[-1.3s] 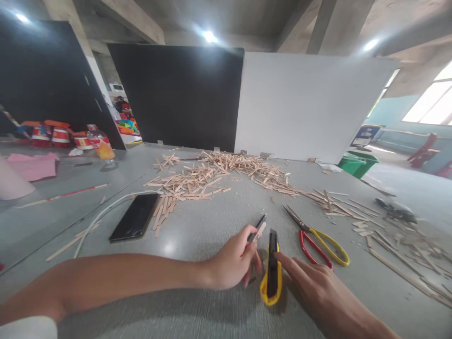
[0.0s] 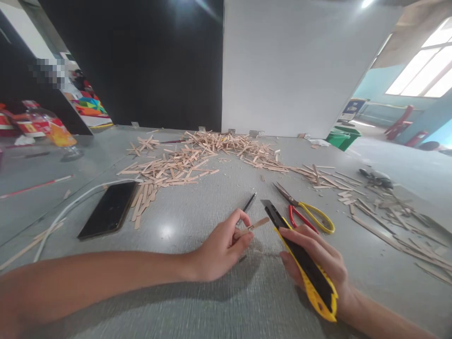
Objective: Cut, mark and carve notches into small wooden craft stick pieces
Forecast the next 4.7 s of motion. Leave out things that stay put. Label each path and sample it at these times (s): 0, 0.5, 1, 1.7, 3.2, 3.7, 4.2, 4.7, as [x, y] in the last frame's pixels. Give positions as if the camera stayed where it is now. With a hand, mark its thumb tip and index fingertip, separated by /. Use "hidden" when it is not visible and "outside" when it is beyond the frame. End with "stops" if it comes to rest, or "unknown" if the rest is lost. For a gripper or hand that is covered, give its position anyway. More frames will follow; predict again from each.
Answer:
yellow and black utility knife: [304, 261] [307, 257] [305, 254] [303, 254] hidden [352, 269] hidden hidden
small wooden craft stick: [256, 226] [254, 221] [255, 221] [262, 230] [261, 229] [265, 226] [263, 228] [261, 225]
left hand: [257, 233]/[250, 233] [258, 232]/[269, 234] [260, 227]/[267, 233] [267, 241]/[273, 240] [269, 250]/[272, 242] [266, 238]/[268, 242] [264, 248]/[255, 269] [266, 241]/[260, 267]
right hand: [285, 250]/[279, 237] [287, 252]/[285, 242] [282, 259]/[279, 245] [276, 260]/[276, 248] [279, 243]/[277, 253] [283, 239]/[279, 241] [278, 239]/[277, 244] [276, 241]/[273, 242]

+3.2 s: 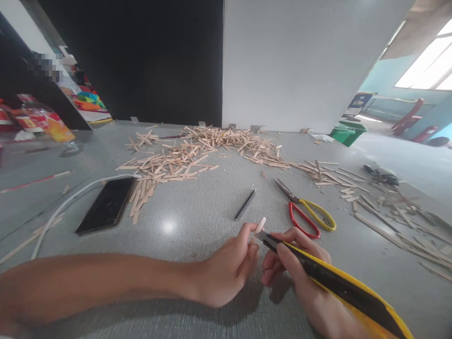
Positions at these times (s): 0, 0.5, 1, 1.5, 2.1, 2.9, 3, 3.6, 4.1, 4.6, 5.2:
yellow and black utility knife: [328, 280] [330, 277] [329, 279] [325, 281] [324, 274] [309, 288] [309, 288] [315, 281] [311, 282] [340, 269] [314, 282]
small wooden craft stick: [258, 227] [263, 224] [261, 226] [259, 223] [264, 235] [261, 250] [261, 250] [263, 240] [257, 230] [247, 210] [256, 224]
left hand: [266, 248]/[270, 240] [263, 236]/[267, 240] [262, 246]/[252, 267] [264, 239]/[257, 266] [260, 247]/[249, 268] [258, 252]/[257, 258] [257, 251]/[257, 257] [247, 229]/[243, 230] [262, 240]/[261, 249] [253, 221]/[251, 215] [260, 239]/[256, 236]
right hand: [277, 242]/[275, 251] [281, 238]/[277, 239] [276, 237]/[275, 242] [273, 240]/[270, 240] [285, 228]/[279, 223] [268, 247]/[269, 250] [268, 246]/[269, 248] [276, 237]/[278, 238] [265, 241]/[276, 239] [289, 229]/[274, 221] [273, 255]/[273, 247]

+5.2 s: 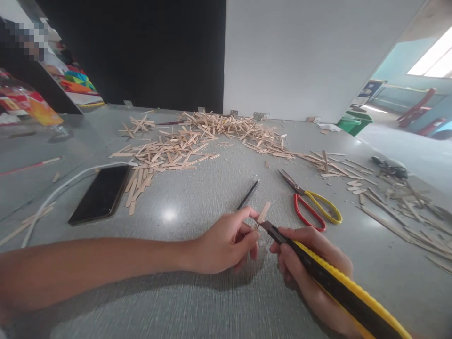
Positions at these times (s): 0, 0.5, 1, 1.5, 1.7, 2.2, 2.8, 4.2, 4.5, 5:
yellow and black utility knife: [326, 280] [318, 278] [317, 277] [319, 278] [319, 278] [319, 277] [318, 277] [320, 282] [317, 277] [315, 275]
left hand: [265, 232]/[261, 229] [266, 236]/[259, 231] [265, 238]/[263, 232] [263, 243]/[262, 231] [263, 242]/[262, 230] [264, 241]/[264, 226] [262, 238]/[264, 225] [265, 239]/[266, 225] [266, 232]/[259, 243] [264, 229]/[253, 247]
right hand: [280, 249]/[280, 242] [279, 249]/[276, 244] [278, 251]/[276, 242] [278, 249]/[275, 243] [278, 249]/[275, 243] [275, 246]/[273, 242] [274, 249]/[273, 244] [276, 247]/[275, 244] [274, 244]/[273, 240] [273, 240]/[272, 235]

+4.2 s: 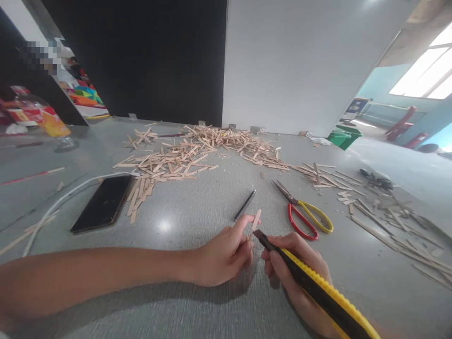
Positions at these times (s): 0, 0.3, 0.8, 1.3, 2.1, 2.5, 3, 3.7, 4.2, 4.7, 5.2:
yellow and black utility knife: [309, 284] [306, 280] [306, 278] [304, 280] [312, 259] [314, 257] [315, 255] [303, 282] [276, 276] [273, 275] [281, 270]
small wooden craft stick: [255, 224] [257, 221] [256, 221] [256, 221] [256, 226] [257, 227] [257, 227] [261, 218] [251, 210] stops
left hand: [260, 246]/[261, 233] [262, 238]/[255, 250] [260, 236]/[250, 253] [258, 235]/[246, 255] [255, 239]/[251, 256] [255, 238]/[254, 255] [256, 240]/[253, 257] [265, 234]/[255, 254] [260, 224]/[257, 241] stops
right hand: [270, 252]/[269, 250] [269, 250]/[268, 246] [268, 246]/[267, 242] [267, 248]/[266, 243] [266, 231]/[270, 237] [267, 229]/[272, 238] [266, 230]/[272, 240] [259, 246]/[268, 244] [265, 258]/[256, 239] [265, 245]/[260, 238] [272, 240]/[263, 233]

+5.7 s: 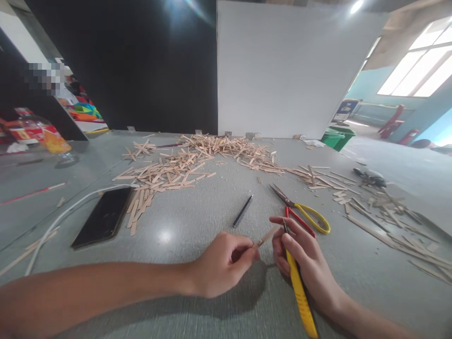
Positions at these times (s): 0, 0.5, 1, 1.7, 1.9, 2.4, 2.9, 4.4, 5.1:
yellow and black utility knife: [297, 281] [300, 285] [300, 286] [288, 232] [286, 237] [288, 236] [288, 236] [287, 237] [308, 229]
small wooden craft stick: [266, 237] [263, 240] [262, 237] [264, 253] [264, 254] [263, 256] [265, 257] [266, 259] [260, 225]
left hand: [259, 250]/[254, 269] [252, 247]/[263, 241] [251, 242]/[256, 241] [247, 235]/[254, 241] [248, 236]/[254, 243] [248, 238]/[255, 245] [248, 237]/[255, 244] [249, 241]/[256, 245] [248, 232]/[255, 230]
right hand: [279, 230]/[272, 222] [268, 233]/[274, 249] [268, 234]/[273, 247] [278, 241]/[270, 239] [278, 241]/[267, 241] [280, 240]/[268, 240] [280, 240]/[267, 240] [280, 243]/[267, 242] [297, 224]/[291, 215]

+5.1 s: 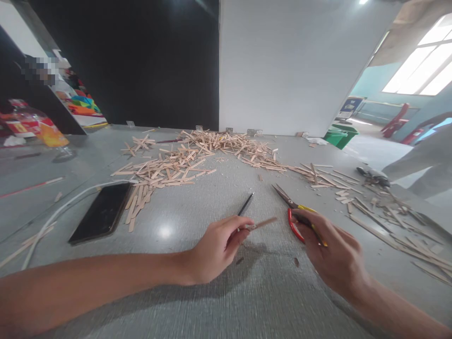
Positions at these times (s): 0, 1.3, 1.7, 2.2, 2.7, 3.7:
yellow and black utility knife: [311, 229] [289, 264] [285, 263] [302, 263] [298, 266] [297, 266]
small wooden craft stick: [261, 224] [262, 224] [262, 225] [262, 226] [266, 239] [266, 234]
left hand: [249, 230]/[255, 229] [253, 235]/[256, 231] [254, 234]/[256, 233] [256, 237]/[261, 231] [254, 247]/[260, 247] [250, 239]/[251, 240]
right hand: [299, 224]/[293, 214] [268, 252]/[278, 274] [277, 262]/[265, 240] [279, 230]/[274, 216] [274, 229]/[275, 250] [278, 226]/[278, 250]

